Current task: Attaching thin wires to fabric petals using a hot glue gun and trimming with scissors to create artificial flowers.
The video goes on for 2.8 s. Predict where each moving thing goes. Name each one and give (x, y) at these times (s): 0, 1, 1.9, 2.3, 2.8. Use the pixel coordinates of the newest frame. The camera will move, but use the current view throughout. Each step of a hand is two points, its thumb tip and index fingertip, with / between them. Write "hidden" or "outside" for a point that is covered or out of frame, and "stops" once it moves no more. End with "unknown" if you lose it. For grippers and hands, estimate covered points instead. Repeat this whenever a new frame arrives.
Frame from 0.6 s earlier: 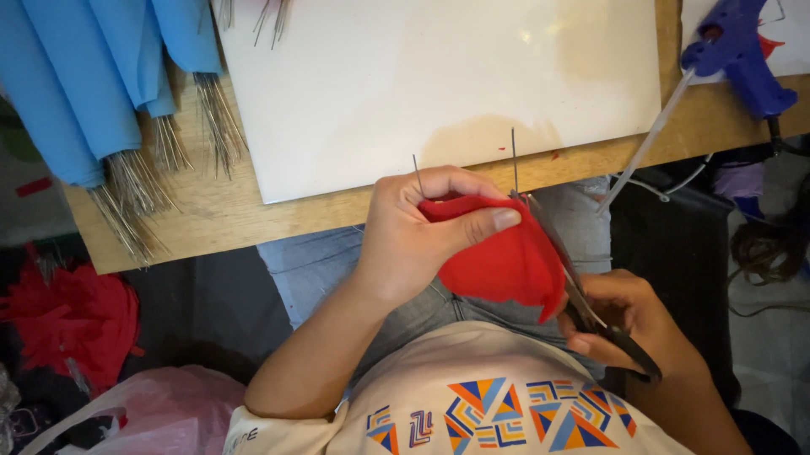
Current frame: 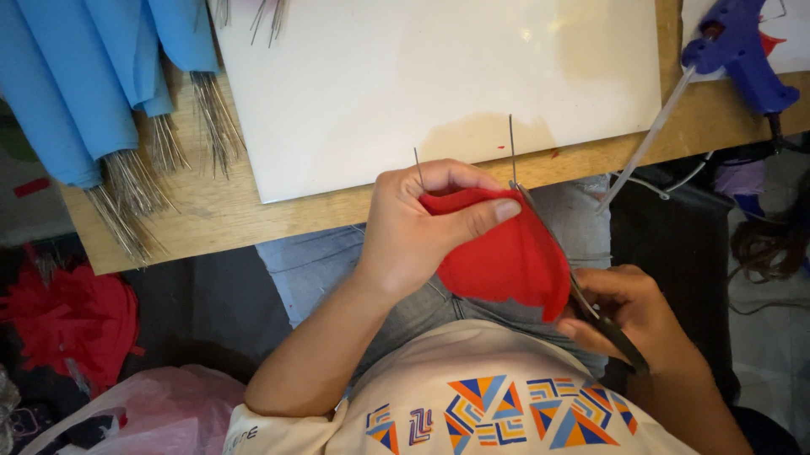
red fabric petal with wire: (506, 255) (526, 271) (495, 255) (462, 241) (375, 245)
black-handled scissors: (576, 288) (525, 193) (634, 146) (559, 43) (560, 19)
left hand: (508, 206)/(501, 192) (507, 201)/(500, 190) (471, 186)/(481, 159) (420, 174)/(431, 156) (290, 192)/(323, 162)
right hand: (558, 327)/(562, 321) (564, 325)/(558, 311) (595, 199)/(622, 168) (582, 88)/(594, 55) (512, 142)/(510, 132)

